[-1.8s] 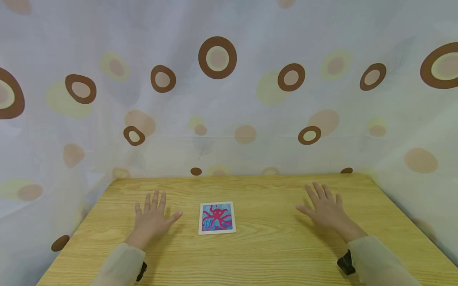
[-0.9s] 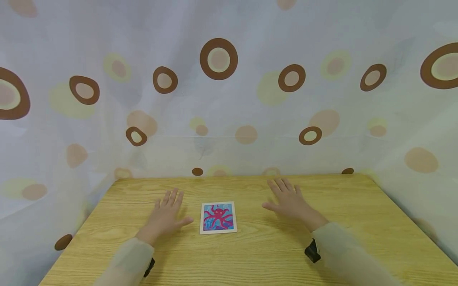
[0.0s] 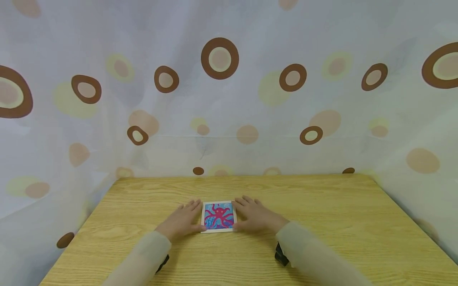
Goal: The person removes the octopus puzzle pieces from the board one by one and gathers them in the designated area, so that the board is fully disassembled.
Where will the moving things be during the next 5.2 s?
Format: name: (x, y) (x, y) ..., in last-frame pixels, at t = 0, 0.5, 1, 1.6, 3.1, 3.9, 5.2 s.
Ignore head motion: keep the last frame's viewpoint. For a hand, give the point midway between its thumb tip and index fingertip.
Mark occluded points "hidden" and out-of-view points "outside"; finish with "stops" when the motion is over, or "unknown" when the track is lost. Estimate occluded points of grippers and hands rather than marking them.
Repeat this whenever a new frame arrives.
wooden octopus puzzle board: (219, 217) (221, 218) (235, 229) (248, 247) stops
small blue corner puzzle piece with red tentacle: (209, 208) (211, 210) (223, 219) (235, 235) (235, 237) (236, 235) (273, 211)
blue puzzle piece with red octopus head top: (218, 207) (220, 209) (233, 218) (245, 235) hidden hidden (247, 236)
light blue corner puzzle piece with red arc: (228, 207) (229, 208) (243, 217) (256, 235) hidden hidden (257, 236)
blue edge puzzle piece with red tentacles: (210, 216) (211, 218) (224, 228) (236, 247) stops
red octopus body puzzle piece: (219, 215) (221, 217) (235, 227) (247, 246) stops
red, blue and purple edge puzzle piece: (228, 215) (230, 217) (245, 227) (258, 246) stops
left hand: (211, 212) (213, 215) (226, 223) (237, 239) unknown
right hand: (238, 210) (239, 216) (253, 226) (266, 246) (242, 235) (243, 229) (279, 203)

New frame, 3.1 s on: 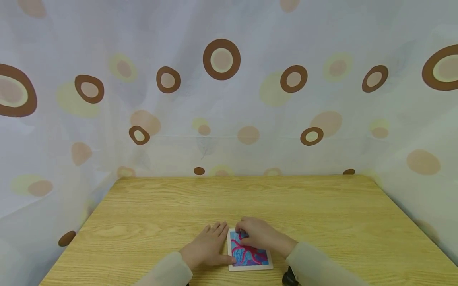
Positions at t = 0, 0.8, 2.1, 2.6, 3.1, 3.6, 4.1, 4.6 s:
small blue corner puzzle piece with red tentacle: (235, 237) (237, 234) (273, 211) stops
right hand: (243, 235) (243, 229) (279, 204) (279, 204) (276, 200) (261, 216) (249, 234) (246, 236)

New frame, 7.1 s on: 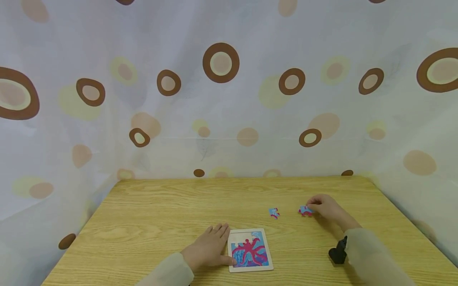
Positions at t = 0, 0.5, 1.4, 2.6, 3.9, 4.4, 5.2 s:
light blue corner puzzle piece with red arc: (258, 237) (258, 237) (258, 237) (257, 238) (256, 236) (259, 233) (322, 207)
right hand: (309, 204) (310, 204) (293, 200) (257, 237) (259, 229) (265, 222) (323, 198)

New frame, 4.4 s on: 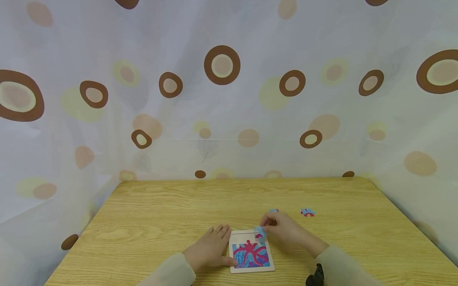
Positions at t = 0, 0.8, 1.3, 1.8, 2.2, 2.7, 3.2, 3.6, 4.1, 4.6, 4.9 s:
light blue corner puzzle piece with red arc: (260, 234) (322, 208) (336, 211) (340, 213) stops
right hand: (266, 223) (324, 199) (339, 203) (342, 204) (341, 202) (318, 194) (284, 208) (262, 225) (246, 241) stops

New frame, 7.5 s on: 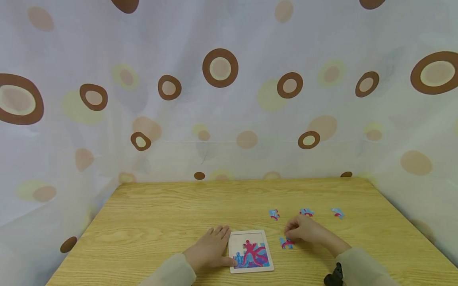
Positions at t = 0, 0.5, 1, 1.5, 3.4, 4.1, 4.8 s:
red octopus body puzzle piece: (250, 249) (250, 249) (250, 249) (249, 249) (302, 233) (320, 241) (321, 243)
right hand: (288, 231) (264, 232) (252, 240) (252, 241) (304, 223) (319, 230) (306, 224)

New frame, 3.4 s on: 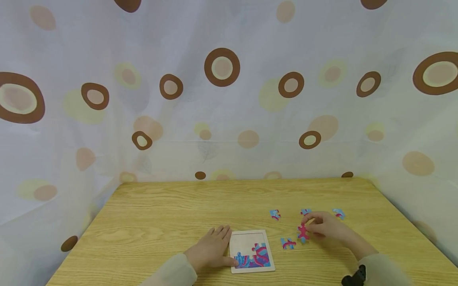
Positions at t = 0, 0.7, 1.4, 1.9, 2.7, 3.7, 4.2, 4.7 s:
red octopus body puzzle piece: (303, 233) (322, 241) stops
red, blue and purple edge puzzle piece: (261, 249) (261, 249) (261, 249) (261, 249) (261, 249) (261, 248) (262, 247) (290, 227)
right hand: (306, 222) (320, 230) (307, 224) (277, 231) (262, 244) (267, 247) (268, 247) (296, 224)

